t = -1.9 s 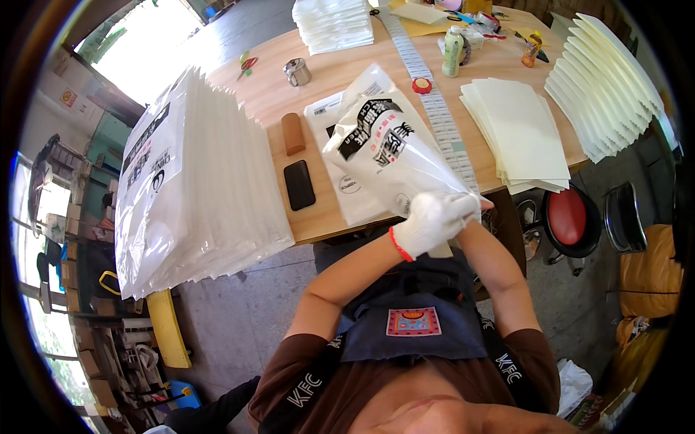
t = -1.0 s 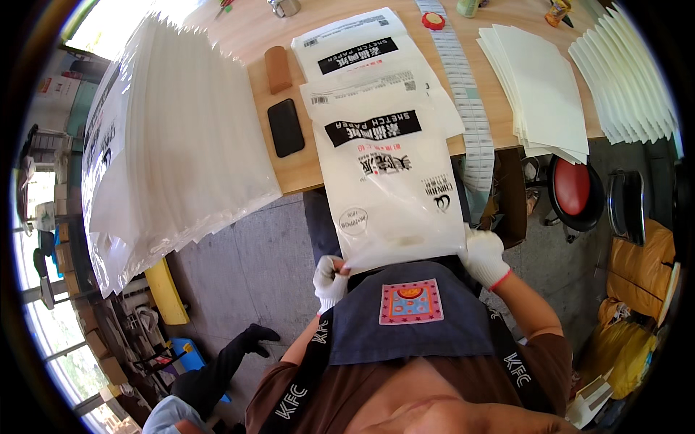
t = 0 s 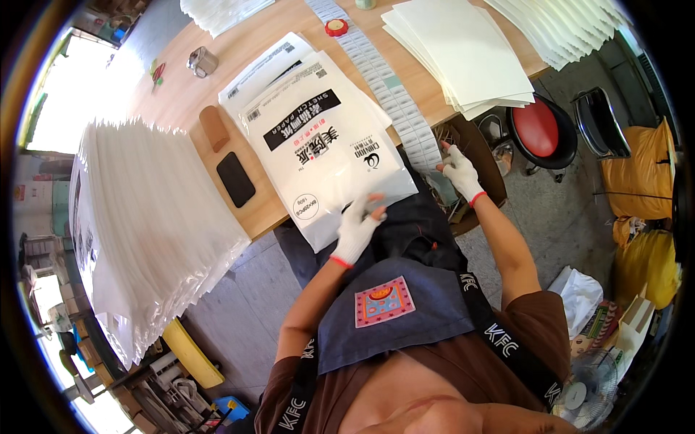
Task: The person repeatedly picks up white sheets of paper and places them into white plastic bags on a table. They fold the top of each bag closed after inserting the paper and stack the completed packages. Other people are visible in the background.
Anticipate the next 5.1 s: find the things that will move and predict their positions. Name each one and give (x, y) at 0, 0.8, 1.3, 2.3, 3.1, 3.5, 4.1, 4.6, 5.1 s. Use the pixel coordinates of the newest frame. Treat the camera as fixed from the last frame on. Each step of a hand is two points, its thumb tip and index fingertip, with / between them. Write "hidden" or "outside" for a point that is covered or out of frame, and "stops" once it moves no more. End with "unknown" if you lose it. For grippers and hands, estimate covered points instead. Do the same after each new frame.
white printed plastic bag: (323, 150) (323, 150) (321, 154) (332, 184) (179, 216) (91, 275) (74, 247) stops
cream paper sheets: (465, 52) (465, 52) (465, 52) (465, 52) (465, 52) (465, 52) (463, 47) (470, 52) (425, 132)
long strip of label stickers: (389, 85) (389, 86) (367, 67) stops
left hand: (381, 210)/(379, 199) (407, 186)/(405, 182) (329, 229)/(329, 222) (351, 258)/(353, 256) (183, 335)/(162, 312) (102, 322)/(96, 314) (281, 266)/(279, 259) (413, 132)/(422, 130) (400, 158)/(389, 137)
right hand: (444, 165)/(445, 145) (449, 167)/(455, 164) (333, 172)/(329, 172) (270, 138)/(269, 130) (286, 183)/(274, 178) (96, 206)/(113, 206) (450, 105)/(454, 92) (461, 110)/(469, 106) (458, 147)/(451, 132)

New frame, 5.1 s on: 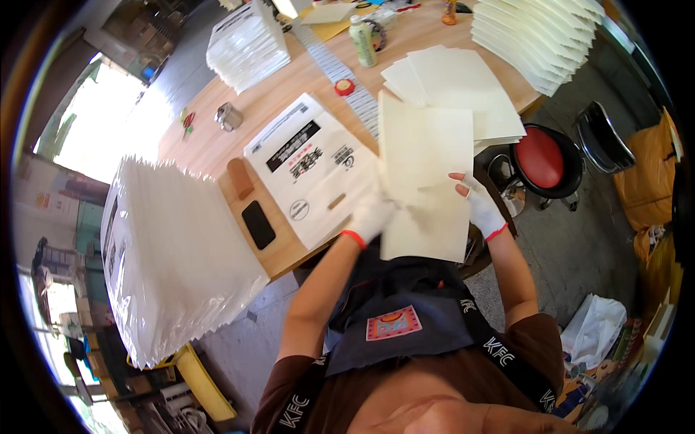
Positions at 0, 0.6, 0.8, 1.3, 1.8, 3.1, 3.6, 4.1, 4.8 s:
white printed plastic bag: (312, 168) (314, 165) (306, 167) (296, 172) (298, 180) (322, 205) (323, 202) (323, 202) (327, 207)
cream paper sheets: (426, 179) (429, 188) (399, 188) (385, 208) (392, 192) hidden hidden hidden hidden
long strip of label stickers: (362, 106) (362, 106) (362, 106) (362, 106) (362, 106) (362, 106) (394, 140) (386, 146) (369, 131)
left hand: (402, 205)/(394, 187) (342, 202)/(335, 200) (330, 192)/(332, 190) (300, 152)/(303, 142) (399, 211)/(408, 206) (337, 303)/(333, 306) (389, 257)/(386, 249) (424, 213)/(426, 214) (332, 271)/(332, 264)
right hand: (454, 190)/(448, 177) (441, 204)/(437, 190) (417, 219)/(414, 201) (396, 224)/(410, 212) (355, 182)/(353, 182) (421, 256)/(430, 252) (446, 208)/(446, 193) (446, 219)/(451, 216) (330, 220)/(326, 220)

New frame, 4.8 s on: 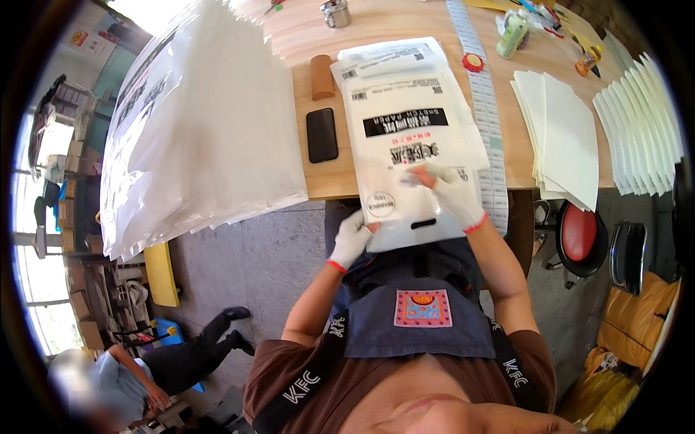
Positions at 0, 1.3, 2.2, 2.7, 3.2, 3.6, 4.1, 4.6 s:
white printed plastic bag: (410, 161) (405, 190) (350, 120) (134, 129) (137, 102) stops
cream paper sheets: (567, 138) (567, 138) (567, 138) (567, 138) (567, 138) (571, 142) (526, 193) (529, 183)
left hand: (377, 224)/(378, 216) (384, 264)/(381, 261) (304, 258)/(287, 244) (107, 189)/(107, 185) (309, 246)/(307, 241) (436, 215)/(442, 209) (491, 192)/(491, 190) (501, 256)/(506, 207)
right hand: (419, 178)/(409, 175) (359, 126)/(364, 118) (424, 173)/(409, 167) (179, 75)/(208, 87) (516, 169)/(521, 165) (540, 168)/(548, 168) (515, 246)/(522, 221) (517, 219)/(521, 203)

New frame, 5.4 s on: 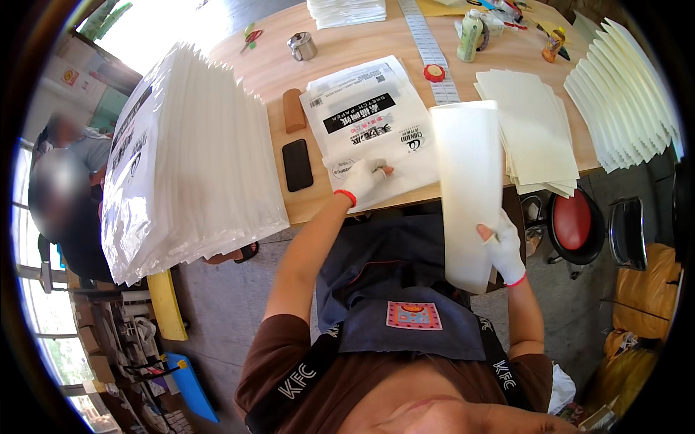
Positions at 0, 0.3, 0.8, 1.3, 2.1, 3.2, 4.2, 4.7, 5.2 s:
white printed plastic bag: (369, 136) (367, 131) (370, 134) (363, 126) (358, 135) (383, 165) (385, 200) (375, 171) (360, 175)
cream paper sheets: (470, 195) (436, 208) (436, 232) (416, 196) (395, 189) (401, 253) hidden hidden hidden
left hand: (387, 171)/(384, 172) (359, 113)/(366, 102) (366, 125)/(371, 109) (361, 126)/(365, 109) (353, 120)/(355, 106) (405, 224)/(413, 219) (354, 276)/(348, 275) (319, 237)/(312, 234) (383, 233)/(395, 235)
right hand: (480, 226)/(479, 209) (455, 224)/(460, 212) (458, 234)/(460, 231) (456, 220)/(458, 206) (448, 220)/(452, 202) (416, 242)/(414, 221) (448, 272)/(458, 272) (425, 201)/(418, 202) (409, 202)/(403, 201)

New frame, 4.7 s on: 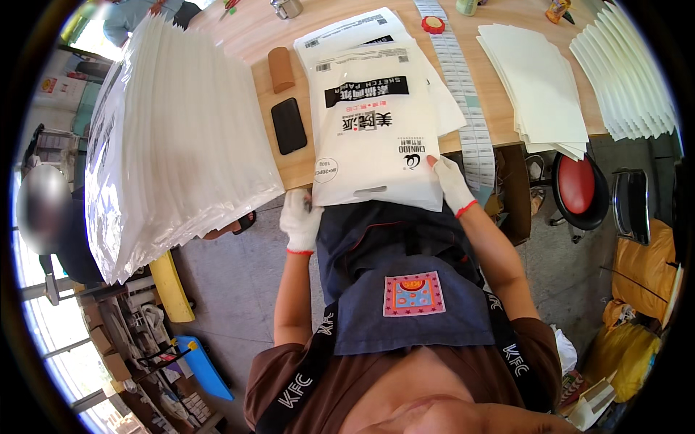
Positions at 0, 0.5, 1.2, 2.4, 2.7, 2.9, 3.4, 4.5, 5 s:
white printed plastic bag: (372, 128) (357, 132) (376, 134) (376, 133) (376, 133) (381, 132) (386, 167) (376, 156) (264, 101)
long strip of label stickers: (460, 85) (460, 85) (460, 85) (484, 104) (473, 86) (461, 75) (455, 64) stops
left hand: (316, 202)/(308, 199) (385, 194)/(398, 195) (348, 195)/(346, 189) (467, 182)/(469, 181) (460, 184)/(459, 173) (355, 180)/(335, 174) (377, 234)/(377, 232) (352, 215)/(352, 199) (226, 262)/(202, 237)
right hand: (428, 158)/(421, 160) (411, 160)/(404, 159) (438, 165)/(432, 167) (494, 199)/(502, 195) (508, 195)/(510, 191) (488, 185)/(487, 182) (340, 113)/(342, 116) (415, 156)/(419, 134) (382, 130)/(361, 122)

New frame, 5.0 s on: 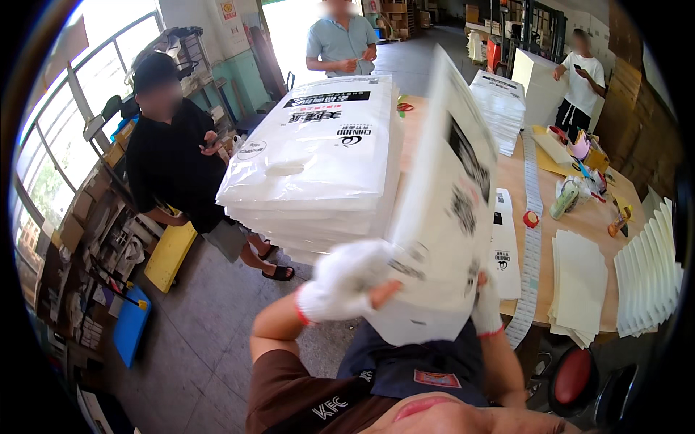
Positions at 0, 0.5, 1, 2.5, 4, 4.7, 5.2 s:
white printed plastic bag: (445, 212) (316, 137) (309, 132) stops
left hand: (392, 279)/(394, 253) (236, 155)/(237, 153) (320, 299)/(315, 299) (348, 374)/(351, 376) (394, 353)/(389, 347) (418, 341)/(420, 337) (417, 343)/(421, 339)
right hand: (479, 272)/(468, 261) (369, 132)/(384, 155) (435, 317)/(439, 322) (453, 376)/(454, 382) (457, 372)/(455, 379) (467, 357)/(472, 356) (324, 408)/(321, 392)

